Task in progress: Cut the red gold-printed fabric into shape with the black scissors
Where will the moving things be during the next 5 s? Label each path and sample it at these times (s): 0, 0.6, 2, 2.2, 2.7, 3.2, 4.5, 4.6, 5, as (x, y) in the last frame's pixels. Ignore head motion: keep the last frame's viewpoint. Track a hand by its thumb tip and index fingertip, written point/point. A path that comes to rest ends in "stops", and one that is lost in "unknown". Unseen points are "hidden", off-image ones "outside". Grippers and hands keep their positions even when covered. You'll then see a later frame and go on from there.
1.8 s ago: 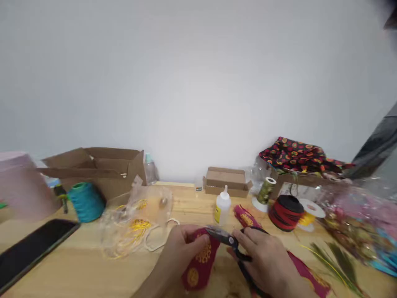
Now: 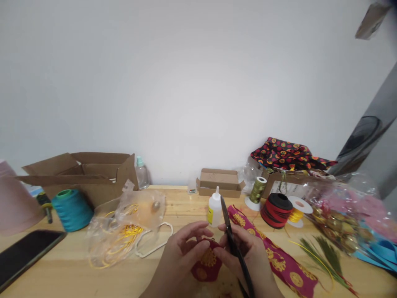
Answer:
small red gold-printed fabric piece with white backing: (207, 260) (208, 261) (194, 260) (193, 258) (190, 253) (191, 256) (191, 262) stops
left hand: (209, 242)/(210, 229) (209, 248)/(212, 233) (202, 234)/(203, 238) (200, 232)/(203, 233) (197, 230)/(200, 232) (200, 231)/(203, 233) (198, 234)/(204, 236) stops
right hand: (211, 253)/(214, 230) (216, 254)/(218, 230) (220, 247)/(219, 233) (225, 246)/(222, 233) (227, 250)/(223, 241) (227, 249)/(223, 243) (231, 246)/(226, 239) stops

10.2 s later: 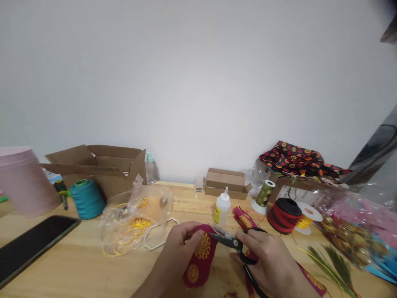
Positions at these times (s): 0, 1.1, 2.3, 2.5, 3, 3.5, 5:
black scissors: (241, 250) (241, 251) (240, 250) (240, 251) (240, 250) (241, 249) (246, 243)
small red gold-printed fabric piece with white backing: (200, 256) (201, 258) (200, 258) (200, 258) (200, 258) (201, 260) (212, 261)
left hand: (206, 231)/(213, 230) (208, 232)/(214, 232) (206, 231)/(213, 232) (206, 232)/(213, 232) (206, 233)/(213, 233) (207, 234)/(214, 235) (217, 237)/(221, 234)
right hand: (238, 248)/(236, 242) (235, 254)/(237, 251) (243, 259)/(237, 250) (241, 263)/(237, 251) (238, 262)/(235, 245) (235, 253)/(235, 243) (225, 246)/(230, 236)

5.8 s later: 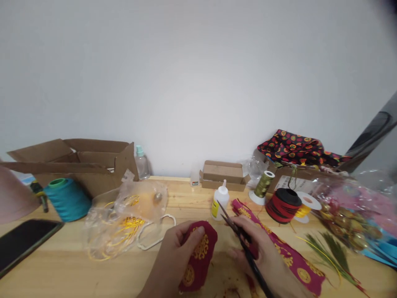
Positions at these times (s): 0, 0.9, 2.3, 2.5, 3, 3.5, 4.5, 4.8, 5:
black scissors: (246, 246) (240, 245) (244, 254) (244, 249) (248, 240) (258, 235) (238, 248) stops
small red gold-printed fabric piece with white backing: (198, 256) (199, 263) (202, 268) (202, 266) (202, 239) (202, 234) (195, 247) stops
left hand: (209, 227)/(210, 230) (204, 232)/(208, 233) (208, 242)/(217, 255) (208, 240)/(215, 253) (212, 232)/(221, 230) (209, 229)/(215, 223) (205, 224)/(206, 225) (206, 226)/(207, 227) (207, 226)/(208, 227)
right hand: (230, 251)/(226, 226) (242, 243)/(231, 235) (245, 251)/(235, 250) (240, 246)/(237, 248) (232, 244)/(228, 231) (262, 245)/(239, 219) (235, 256)/(228, 239) stops

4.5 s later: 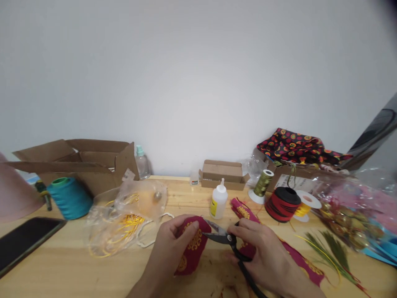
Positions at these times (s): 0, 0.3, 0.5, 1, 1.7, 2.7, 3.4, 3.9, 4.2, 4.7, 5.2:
small red gold-printed fabric piece with white backing: (192, 244) (192, 245) (192, 246) (193, 247) (193, 247) (195, 249) (196, 250) (198, 256) (199, 262) stops
left hand: (202, 222)/(203, 222) (203, 223)/(205, 224) (204, 224)/(206, 225) (204, 224)/(207, 225) (203, 225)/(207, 221) (202, 223)/(206, 218) (203, 223)/(198, 219) (206, 229)/(202, 226) (209, 235)/(206, 232) (207, 233)/(203, 230) (208, 234)/(201, 226)
right hand: (233, 254)/(225, 237) (233, 253)/(225, 237) (233, 251)/(225, 236) (234, 248)/(226, 236) (236, 247)/(228, 235) (232, 243)/(227, 233) (232, 242)/(226, 232) (237, 242)/(230, 231) (244, 243)/(234, 233) (239, 246)/(232, 237) (236, 244)/(232, 239)

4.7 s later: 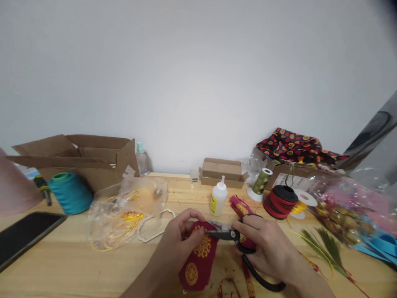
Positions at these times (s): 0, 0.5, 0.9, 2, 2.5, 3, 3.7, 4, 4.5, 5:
black scissors: (241, 242) (239, 241) (239, 240) (245, 232) (251, 231) (228, 245) (224, 242) (224, 242) (227, 243) (228, 242)
small red gold-printed fabric piece with white backing: (198, 255) (200, 254) (200, 254) (204, 223) (213, 219) (186, 216) (187, 218) (188, 220) (189, 220) (187, 217)
left hand: (208, 228)/(203, 225) (209, 229)/(202, 221) (208, 229)/(200, 219) (201, 231)/(211, 236) (210, 234)/(191, 191) (195, 218)/(189, 204) (195, 220)/(192, 211) (198, 222)/(193, 209) (198, 222)/(192, 212) (196, 220)/(190, 208)
right hand: (238, 241)/(232, 232) (235, 240)/(231, 235) (236, 236)/(232, 233) (238, 222)/(227, 219) (227, 232)/(229, 217) (216, 249)/(212, 235) (211, 247)/(211, 258) (209, 250)/(214, 266) (212, 250)/(216, 252) (218, 247)/(222, 259)

